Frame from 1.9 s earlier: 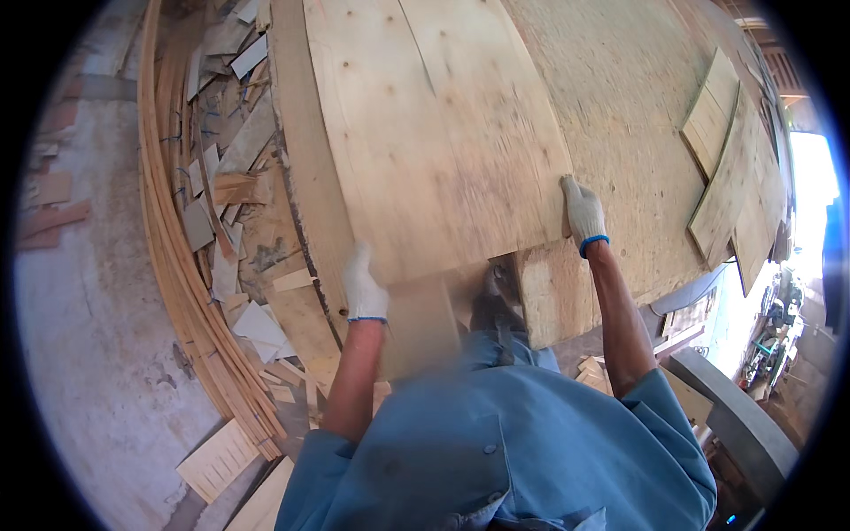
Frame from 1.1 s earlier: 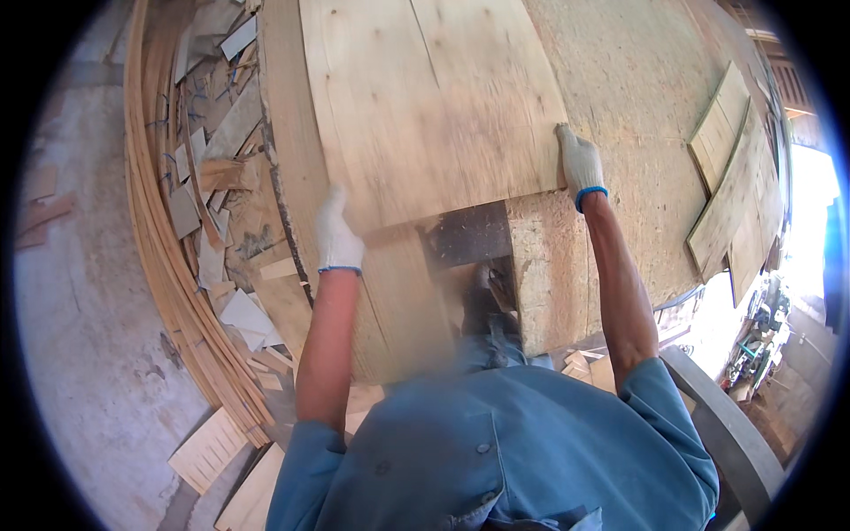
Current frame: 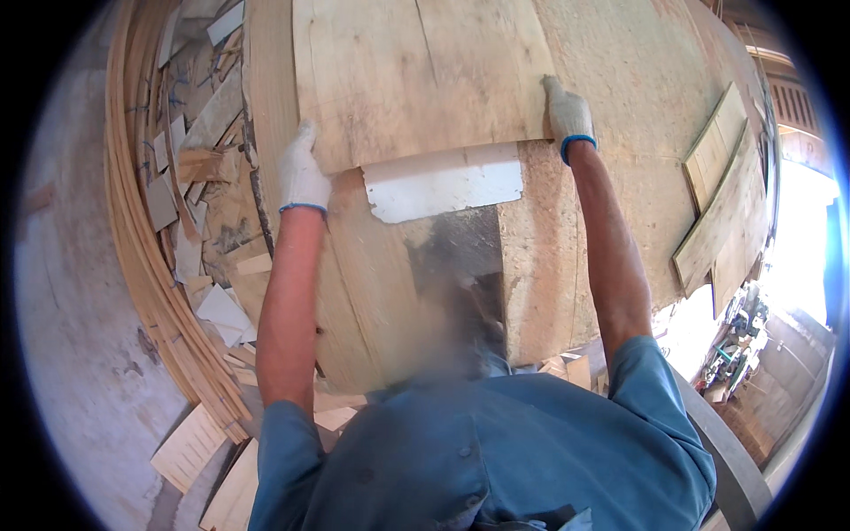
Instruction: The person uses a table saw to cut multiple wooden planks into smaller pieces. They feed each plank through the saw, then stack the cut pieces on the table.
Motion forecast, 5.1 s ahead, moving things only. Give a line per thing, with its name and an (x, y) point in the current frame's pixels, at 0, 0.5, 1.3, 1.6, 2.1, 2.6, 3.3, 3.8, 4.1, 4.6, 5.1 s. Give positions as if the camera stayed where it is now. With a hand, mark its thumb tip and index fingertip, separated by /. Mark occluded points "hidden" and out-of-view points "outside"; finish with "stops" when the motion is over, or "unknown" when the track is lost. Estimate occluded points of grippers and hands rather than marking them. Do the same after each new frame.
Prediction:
light plywood board with knots: (418, 66) (415, 54) (417, 53) (394, 41) (326, 76) (326, 104) (325, 80) stops
narrow light plywood plank: hidden hidden hidden hidden (488, 16) (486, 40) (492, 57) (487, 47) (484, 40) (494, 6) (618, 231)
left hand: (306, 121)/(318, 120) (306, 98)/(317, 98) (300, 82)/(313, 86) (302, 59)/(317, 67) (280, 185)/(291, 174) (285, 218)/(290, 211) (501, 172)/(510, 180) (491, 136)/(504, 152) (487, 118)/(508, 127) (509, 148)/(515, 150) (525, 330)/(524, 310)
right hand: (544, 79)/(547, 105) (544, 61)/(541, 63) (547, 48)/(549, 71) (543, 33)/(549, 56) (552, 52)/(553, 68) (554, 79)/(551, 99) (561, 107)/(555, 123) (555, 78)/(555, 98) (548, 60)/(551, 78) (572, 69)/(564, 88) (641, 299)/(614, 300)

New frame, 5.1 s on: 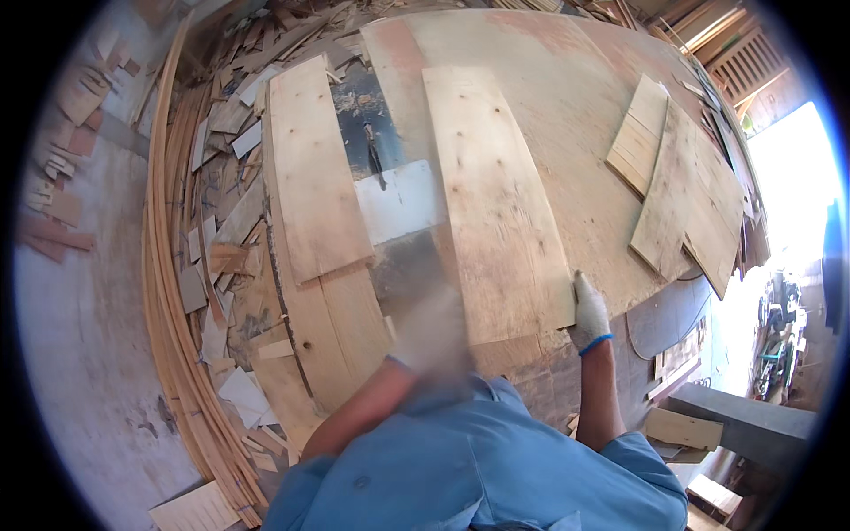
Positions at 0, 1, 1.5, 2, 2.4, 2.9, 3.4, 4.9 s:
light plywood board with knots: (313, 162) (313, 162) (313, 162) (310, 174) (304, 174) (290, 171) (270, 193) (364, 306)
narrow light plywood plank: (495, 199) (494, 204) (617, 185) (631, 189) stops
left hand: (458, 308)/(459, 296) (494, 313)/(505, 307) (365, 308)/(367, 307) (298, 277)/(302, 279) (285, 271)/(297, 272) (265, 272)/(275, 267) (271, 289)/(277, 284) (334, 361)/(345, 350)
right hand: (580, 271)/(558, 284) (561, 269)/(562, 266) (659, 269)/(647, 272) (433, 289)/(436, 274) (353, 247)/(375, 238) (342, 230)/(355, 243) (324, 256)/(334, 266) (418, 360)/(417, 350)

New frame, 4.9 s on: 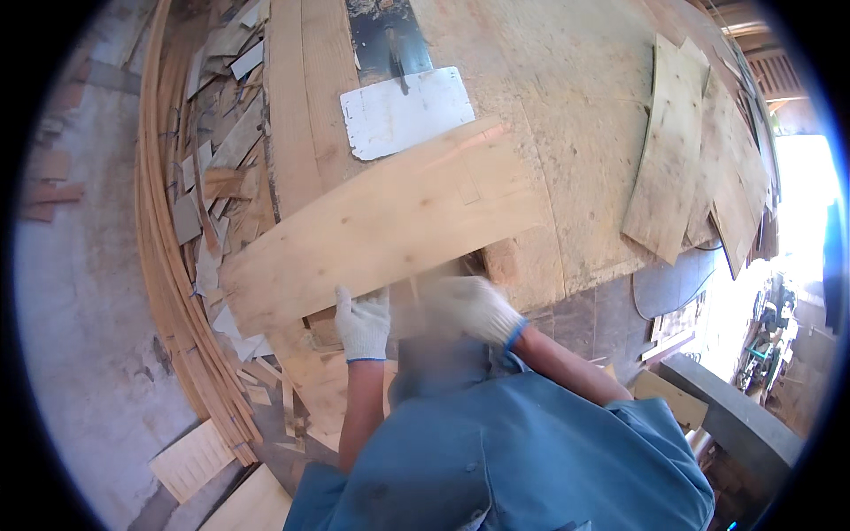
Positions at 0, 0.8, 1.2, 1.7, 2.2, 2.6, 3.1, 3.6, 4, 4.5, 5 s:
light plywood board with knots: (379, 223) (337, 157) (331, 150) (335, 138) (332, 125) (331, 127) (329, 112) (328, 103) (326, 95) (323, 93) (334, 185)
left hand: (336, 288)/(349, 275) (307, 204)/(305, 198) (309, 193)/(308, 188) (309, 184)/(306, 181) (306, 170)/(300, 168) (308, 180)/(305, 177) (305, 161)/(302, 160) (304, 143)/(299, 143) (301, 132)/(298, 131) (301, 126)/(304, 125) (318, 241)/(313, 236)
right hand: (438, 291)/(436, 279) (477, 145)/(482, 131) (467, 134)/(476, 122) (467, 131)/(474, 121) (462, 111)/(470, 103) (467, 121)/(476, 112) (459, 103)/(466, 94) (454, 85)/(460, 82) (451, 74)/(458, 76) (450, 65)/(456, 66) (472, 169)/(477, 155)

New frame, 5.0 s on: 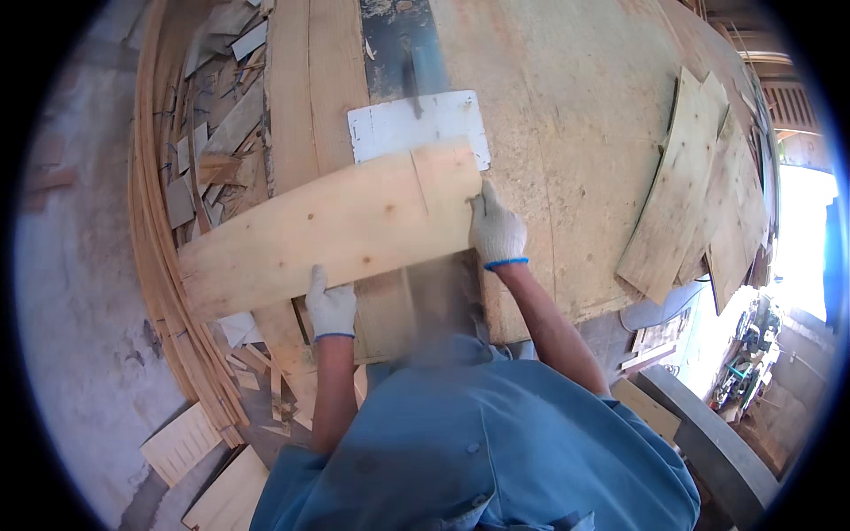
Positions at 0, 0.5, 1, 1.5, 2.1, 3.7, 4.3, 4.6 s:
light plywood board with knots: (339, 223) (325, 180) (328, 180) (325, 167) (323, 146) (339, 215) (464, 191) (475, 184)
left hand: (319, 265)/(314, 256) (304, 215)/(299, 210) (304, 221)/(297, 216) (298, 210)/(293, 206) (297, 185)/(292, 183) (311, 256)/(315, 246) (477, 276)/(481, 268) (291, 284)/(293, 279)
right hand: (478, 203)/(483, 187) (467, 161)/(475, 151) (465, 162)/(475, 150) (462, 156)/(472, 141) (459, 125)/(468, 116) (476, 201)/(481, 191) (568, 210)/(550, 201) (578, 196)/(571, 191)

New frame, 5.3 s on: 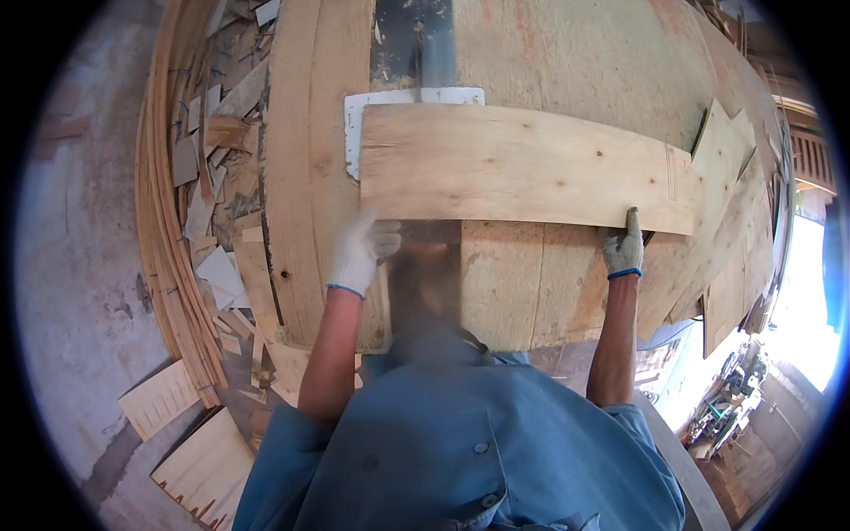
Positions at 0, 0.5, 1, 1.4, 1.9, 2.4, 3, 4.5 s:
light plywood board with knots: (538, 163) (530, 153) (525, 144) (524, 134) (522, 119) (520, 103) (519, 86) (540, 153)
left hand: (368, 209)/(380, 212) (364, 205)/(377, 213) (363, 187)/(373, 199) (361, 175)/(370, 186) (362, 159)/(369, 171) (363, 143)/(371, 155) (365, 122)/(368, 133) (379, 200)/(387, 213)
right hand: (633, 212)/(632, 206) (634, 194)/(628, 187) (632, 188)/(626, 181) (632, 179)/(625, 173) (632, 164)/(626, 160) (631, 149)/(624, 146) (628, 131)/(621, 129) (642, 200)/(639, 196)

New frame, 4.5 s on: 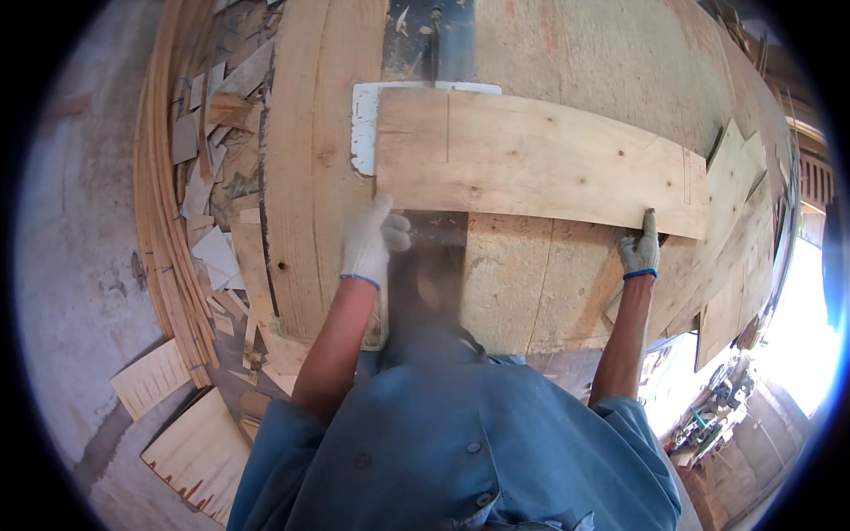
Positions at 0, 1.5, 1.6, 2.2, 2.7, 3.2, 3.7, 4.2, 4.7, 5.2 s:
light plywood board with knots: (552, 157) (546, 100) (546, 98) (584, 112) (562, 316) (528, 334) (590, 403) (650, 358) (654, 377) (680, 370)
left hand: (383, 195)/(390, 209) (385, 126)/(393, 140) (386, 123)/(393, 137) (379, 122)/(380, 124) (395, 330)/(418, 323) (465, 339)/(467, 341) (535, 403)/(540, 385) (659, 391)/(658, 387) (665, 353)/(671, 349) (702, 347)/(700, 344)
right hand: (649, 213)/(647, 207) (653, 158)/(649, 154) (653, 156)/(649, 152) (649, 150)/(642, 144) (581, 360)/(584, 350) (530, 402)/(516, 390) (619, 418)/(624, 411) (626, 426)/(614, 424) (620, 431)/(610, 428) (652, 422)/(647, 417)

